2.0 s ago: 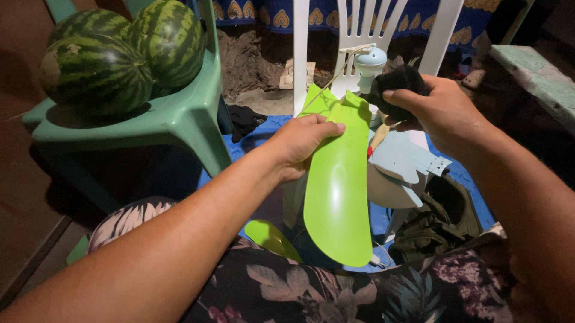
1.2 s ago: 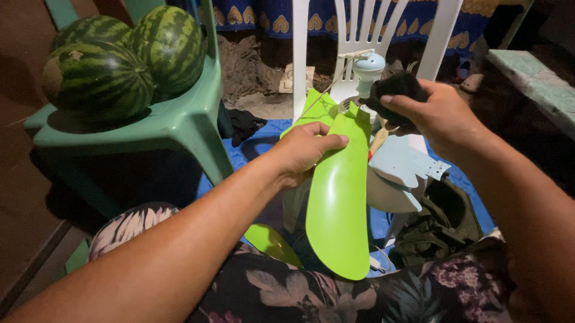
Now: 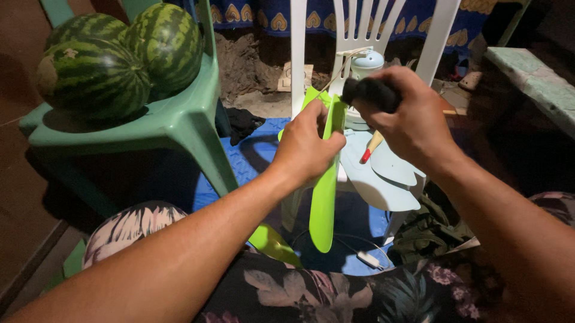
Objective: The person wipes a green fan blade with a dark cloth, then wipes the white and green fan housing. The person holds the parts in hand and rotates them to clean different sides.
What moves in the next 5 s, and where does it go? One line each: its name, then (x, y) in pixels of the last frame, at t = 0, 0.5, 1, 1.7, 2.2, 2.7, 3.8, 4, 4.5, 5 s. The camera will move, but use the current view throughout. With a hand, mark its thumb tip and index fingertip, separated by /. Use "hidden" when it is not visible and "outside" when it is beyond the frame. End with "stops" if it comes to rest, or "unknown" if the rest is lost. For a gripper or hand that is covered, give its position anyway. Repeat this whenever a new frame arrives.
green fan blade: (326, 178) (322, 180) (335, 133) (362, 195) (370, 179) (343, 155) (348, 159) (345, 158) (329, 124) (335, 114)
dark cloth: (370, 95) (371, 98) (380, 98) (373, 154) (383, 151) (386, 98) (370, 114) (366, 114) (365, 118) (394, 94)
left hand: (340, 133)/(326, 121) (340, 137)/(325, 126) (298, 100)/(298, 95) (316, 115)/(314, 109) (318, 135)/(311, 131) (329, 151)/(337, 153) (340, 155)/(353, 150) (334, 152)/(340, 140) (321, 129)/(333, 130) (319, 118)/(336, 118)
right hand: (357, 109)/(367, 87) (359, 110)/(370, 89) (380, 91)/(365, 96) (369, 161)/(372, 167) (373, 165)/(377, 156) (381, 115)/(379, 98) (360, 134)/(359, 115) (358, 128)/(354, 111) (360, 131)/(353, 118) (382, 101)/(380, 93)

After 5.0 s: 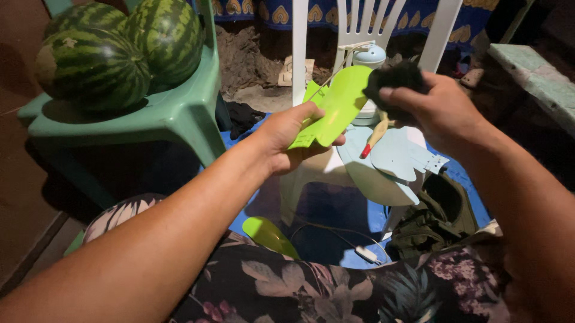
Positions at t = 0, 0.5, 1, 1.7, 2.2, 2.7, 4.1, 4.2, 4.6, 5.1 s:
green fan blade: (336, 108) (322, 108) (324, 113) (320, 91) (327, 65) (314, 70) (311, 68) stops
dark cloth: (395, 88) (358, 131) (356, 159) (368, 116) (392, 141) (362, 124) (349, 137) stops
left hand: (320, 112)/(337, 112) (313, 111)/(322, 116) (315, 120)/(321, 120) (323, 114)/(311, 104) (327, 96)/(316, 79) (326, 104)/(315, 83) (326, 104)/(311, 90) stops
right hand: (384, 95)/(382, 87) (354, 142)/(348, 130) (351, 168)/(341, 159) (358, 131)/(357, 119) (380, 152)/(378, 138) (355, 138)/(359, 123) (338, 152)/(333, 143) (340, 149)/(341, 142) (340, 147)/(342, 143) (343, 146)/(345, 138)

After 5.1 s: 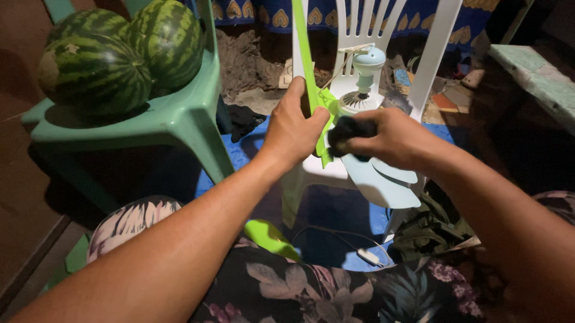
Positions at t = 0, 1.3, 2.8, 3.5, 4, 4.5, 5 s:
green fan blade: (308, 72) (313, 73) (308, 71) (301, 74) (288, 91) stops
dark cloth: (351, 136) (350, 134) (352, 136) (353, 134) (360, 148) (353, 126) (362, 136)
left hand: (323, 105)/(310, 94) (327, 109)/(314, 97) (324, 108)/(309, 95) (319, 108)/(308, 95) (307, 107)/(302, 100) stops
right hand: (343, 149)/(345, 141) (342, 148)/(342, 140) (344, 150)/(341, 140) (352, 153)/(339, 140) (362, 158)/(344, 145) (353, 148)/(339, 132) (358, 148)/(352, 134)

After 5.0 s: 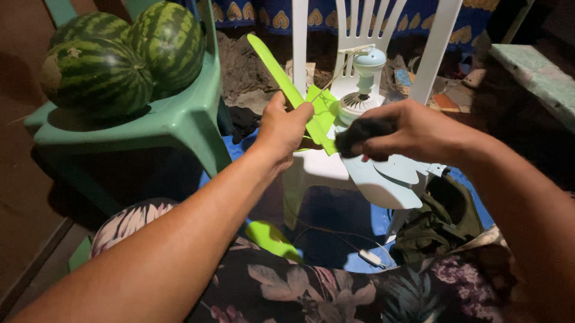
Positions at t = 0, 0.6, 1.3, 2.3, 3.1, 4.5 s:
green fan blade: (290, 92) (295, 94) (293, 98) (301, 80) (335, 82) (324, 109)
dark cloth: (362, 137) (368, 124) (363, 131) (371, 115) (401, 85) (358, 143)
left hand: (310, 107)/(307, 100) (312, 107)/(310, 98) (312, 110)/(310, 103) (302, 93)/(306, 91) (321, 99)/(332, 91) (307, 104)/(307, 120)
right hand: (359, 149)/(352, 135) (361, 138)/(356, 122) (355, 146)/(353, 130) (368, 125)/(366, 109) (392, 89)/(391, 84) (354, 153)/(350, 150)

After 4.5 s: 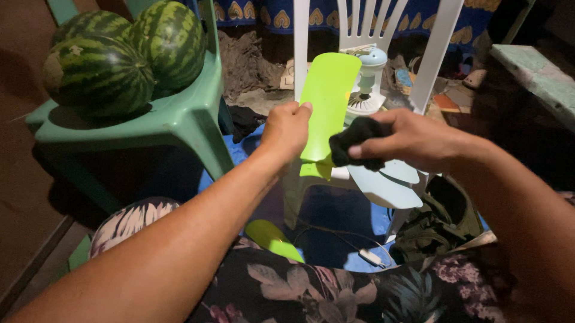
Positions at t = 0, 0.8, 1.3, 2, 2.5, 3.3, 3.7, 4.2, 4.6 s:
green fan blade: (325, 109) (268, 66) (284, 91) (305, 80) (340, 119) (307, 135) (310, 117) stops
dark cloth: (359, 144) (404, 97) (374, 124) (399, 97) (428, 93) (431, 93) (423, 108) (406, 113) (405, 112)
left hand: (308, 104)/(308, 120) (249, 69)/(259, 72) (308, 108)/(313, 103) (310, 79)/(315, 85) (284, 87)/(292, 109) (289, 138)/(285, 143) (300, 114)/(294, 115) (302, 121)/(295, 112) (295, 108)/(282, 107)
right hand: (356, 153)/(351, 150) (395, 103)/(393, 98) (364, 128)/(365, 127) (395, 94)/(393, 101) (423, 88)/(416, 95) (423, 95)/(418, 93) (413, 110)/(410, 113) (398, 122)/(395, 117) (398, 122)/(396, 116)

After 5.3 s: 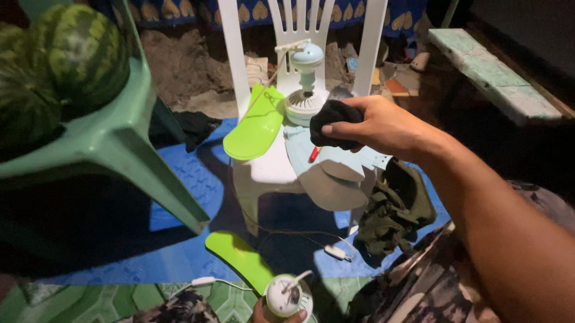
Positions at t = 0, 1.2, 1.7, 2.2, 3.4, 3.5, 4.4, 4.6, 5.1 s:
dark cloth: (335, 125) (318, 131) (321, 102) (299, 142) (195, 85) (189, 113) (282, 86) (252, 76) (277, 111)
white and green fan housing: (287, 302) (254, 277) (183, 272) hidden (64, 255) (71, 255) (147, 251) (176, 251) (173, 274)
second green fan blade: (240, 257) (212, 231) (220, 223) (237, 207) hidden hidden (63, 197) stops
left hand: (286, 295)/(278, 286) (267, 262)/(244, 240) (217, 220)/(213, 202) outside/(92, 97) (154, 156)/(206, 162) (155, 155)/(210, 153) (223, 198)/(227, 163) (244, 214)/(242, 159) (252, 232)/(252, 191)
right hand: (326, 132)/(324, 128) (308, 138)/(309, 135) (317, 107)/(312, 102) (297, 155)/(293, 132) (222, 121)/(170, 67) (221, 144)/(162, 112) (296, 100)/(273, 78) (262, 90)/(231, 61) (290, 122)/(257, 101)

